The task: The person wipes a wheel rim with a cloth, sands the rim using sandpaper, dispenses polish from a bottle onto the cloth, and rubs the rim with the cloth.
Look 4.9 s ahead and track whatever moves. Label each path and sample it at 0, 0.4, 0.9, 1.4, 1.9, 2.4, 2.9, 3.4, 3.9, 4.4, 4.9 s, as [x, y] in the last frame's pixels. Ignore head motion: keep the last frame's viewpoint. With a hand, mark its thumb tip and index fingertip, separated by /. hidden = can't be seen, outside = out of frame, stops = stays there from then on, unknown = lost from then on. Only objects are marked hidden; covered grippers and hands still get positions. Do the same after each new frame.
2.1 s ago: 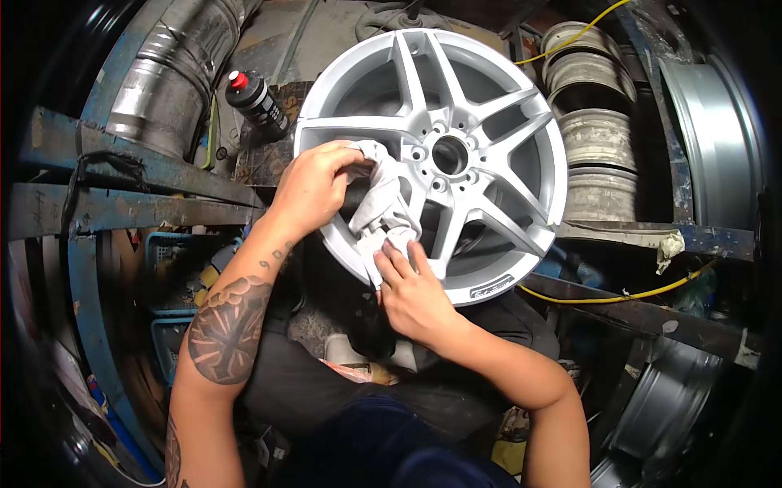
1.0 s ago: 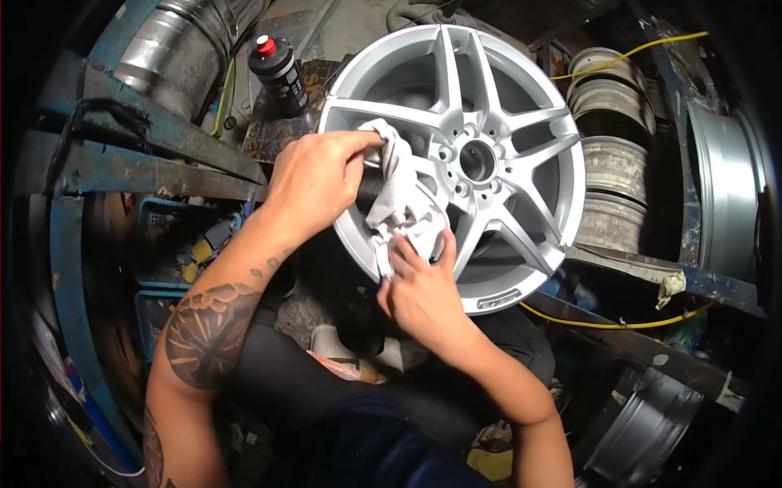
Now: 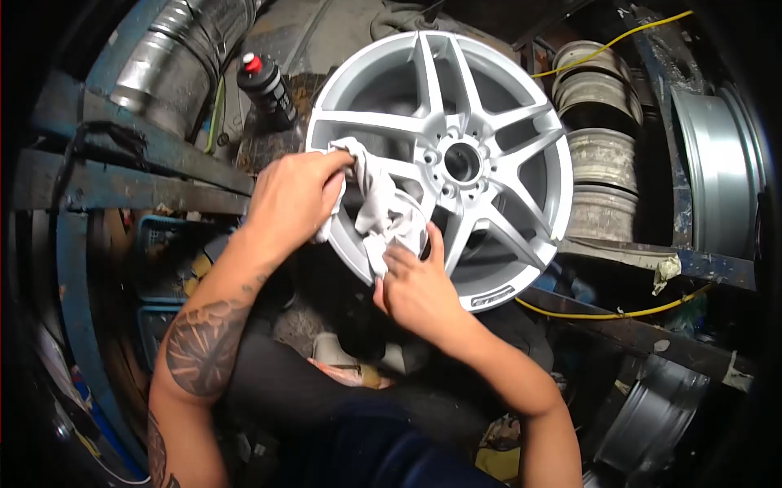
white cloth: [381, 207] [389, 227] [375, 222] [450, 196] [455, 206] [368, 192] [373, 230] [392, 238] [459, 234] [539, 259] [509, 251]
left hand: [338, 178]/[343, 163] [355, 215]/[371, 196] [311, 201]/[313, 189] [376, 269]/[377, 257] [385, 281]/[386, 261] [317, 132]/[320, 128] [347, 195]/[370, 177] [354, 256]/[392, 204] [407, 310]/[429, 259] [404, 305]/[378, 285] [407, 319]/[391, 304]
right hand: [378, 276]/[394, 276] [379, 282]/[395, 279] [423, 231]/[413, 249] [518, 186]/[493, 193] [529, 189]/[508, 191] [417, 266]/[425, 259] [378, 284]/[392, 282] [427, 254]/[418, 255] [542, 205]/[507, 189] [618, 212]/[596, 189] [575, 207]/[539, 192]

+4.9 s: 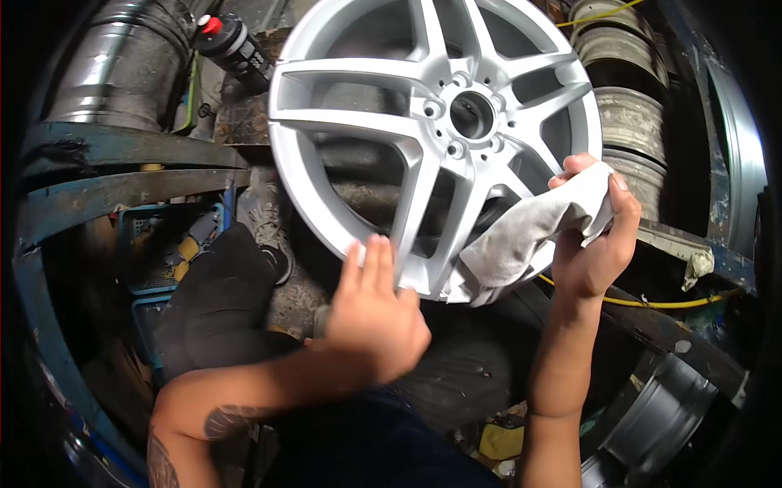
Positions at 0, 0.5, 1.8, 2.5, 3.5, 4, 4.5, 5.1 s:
white cloth: [532, 232] [532, 218] [496, 220] [497, 202] stops
left hand: [405, 313]/[385, 295] [363, 343]/[340, 332] [370, 338]/[359, 321] [339, 387]/[325, 369] [206, 313]/[196, 316] [193, 323]/[188, 321] [186, 311]/[187, 313] [189, 327]/[157, 326]
right hand: [623, 187]/[577, 161] [652, 172]/[617, 128] [532, 170]/[544, 144] [302, 353]/[256, 318] [266, 369]/[228, 321] stops

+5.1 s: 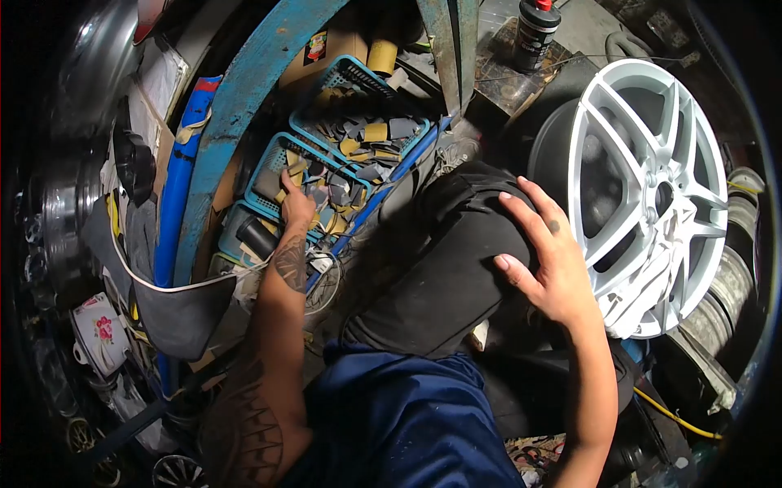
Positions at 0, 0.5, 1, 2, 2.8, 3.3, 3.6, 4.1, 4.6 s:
left hand: [311, 194]/[283, 170] [318, 191]/[305, 181] [309, 167]/[309, 160] [418, 182]/[421, 177] [357, 135]/[357, 115] [338, 134]/[347, 110] [365, 137]/[371, 118] [366, 133]/[365, 124] [380, 117]/[371, 111]

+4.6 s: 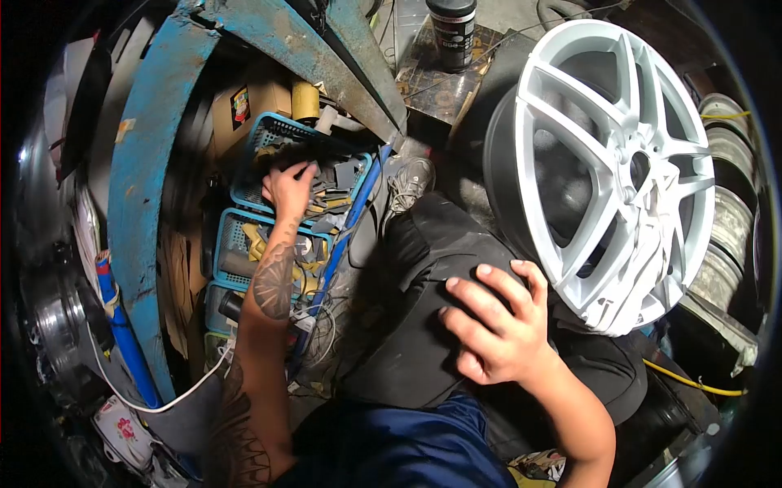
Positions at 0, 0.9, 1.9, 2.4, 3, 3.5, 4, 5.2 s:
gray sandpaper piece: [305, 172] [651, 292] [612, 307] [580, 310] [568, 272] [558, 274] [580, 275] hidden
left hand: [315, 169]/[305, 163] [654, 299]/[652, 275] [596, 222]/[633, 197] [524, 289]/[564, 268] [539, 225]/[561, 202] [530, 238]/[555, 209] [530, 235]/[554, 212] [535, 273]/[536, 253]
right hand: [457, 345]/[450, 318] [652, 305]/[649, 297] [595, 316]/[604, 320] [570, 323]/[588, 316] [567, 289]/[573, 271] [566, 286]/[561, 275] [579, 292]/[583, 279] [570, 297]/[566, 279]

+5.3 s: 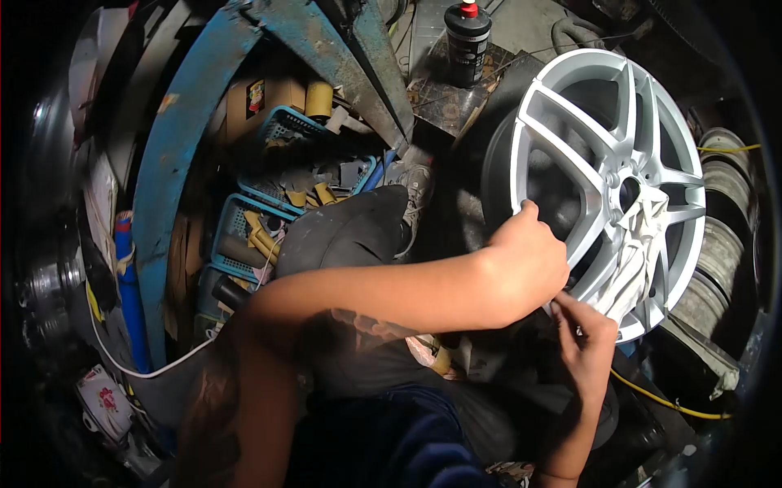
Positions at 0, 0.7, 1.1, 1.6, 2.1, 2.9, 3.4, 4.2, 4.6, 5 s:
left hand: [522, 284]/[521, 272] [305, 279]/[311, 275] [383, 382]/[384, 341] outside outside [311, 466]/[312, 471] [340, 442]/[339, 444] outside outside outside
right hand: [559, 311]/[557, 292] [404, 380]/[394, 353] [439, 351]/[438, 315] [481, 299]/[485, 282] [465, 290]/[467, 263] [357, 209]/[356, 197] [353, 178]/[357, 174] [412, 303]/[413, 297] [435, 305]/[439, 298] [430, 303]/[437, 296]

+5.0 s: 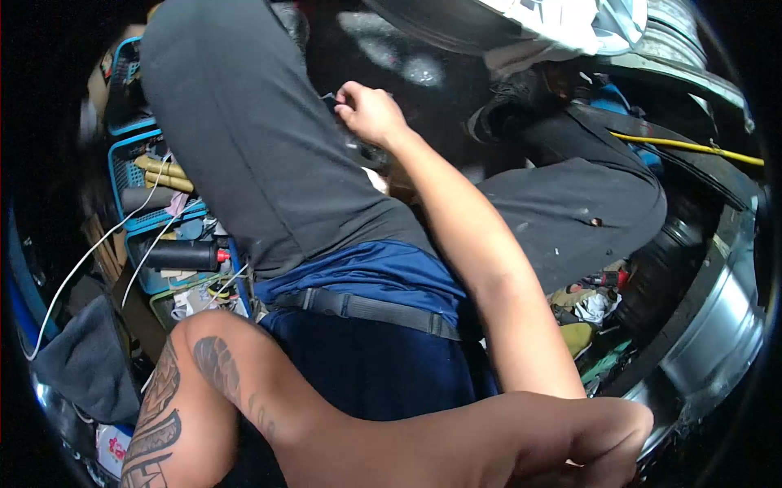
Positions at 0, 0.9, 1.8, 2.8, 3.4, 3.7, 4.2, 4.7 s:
gray sandpaper piece with yellow backing: [331, 100] [374, 80] outside outside outside outside outside outside
left hand: outside outside [507, 218]/[497, 208] [535, 205]/[524, 180] [537, 209]/[526, 178] [534, 218]/[524, 188] [542, 212]/[526, 182] [539, 214]/[524, 182]
right hand: [340, 109]/[346, 100] [389, 98]/[403, 87] outside outside outside outside outside outside

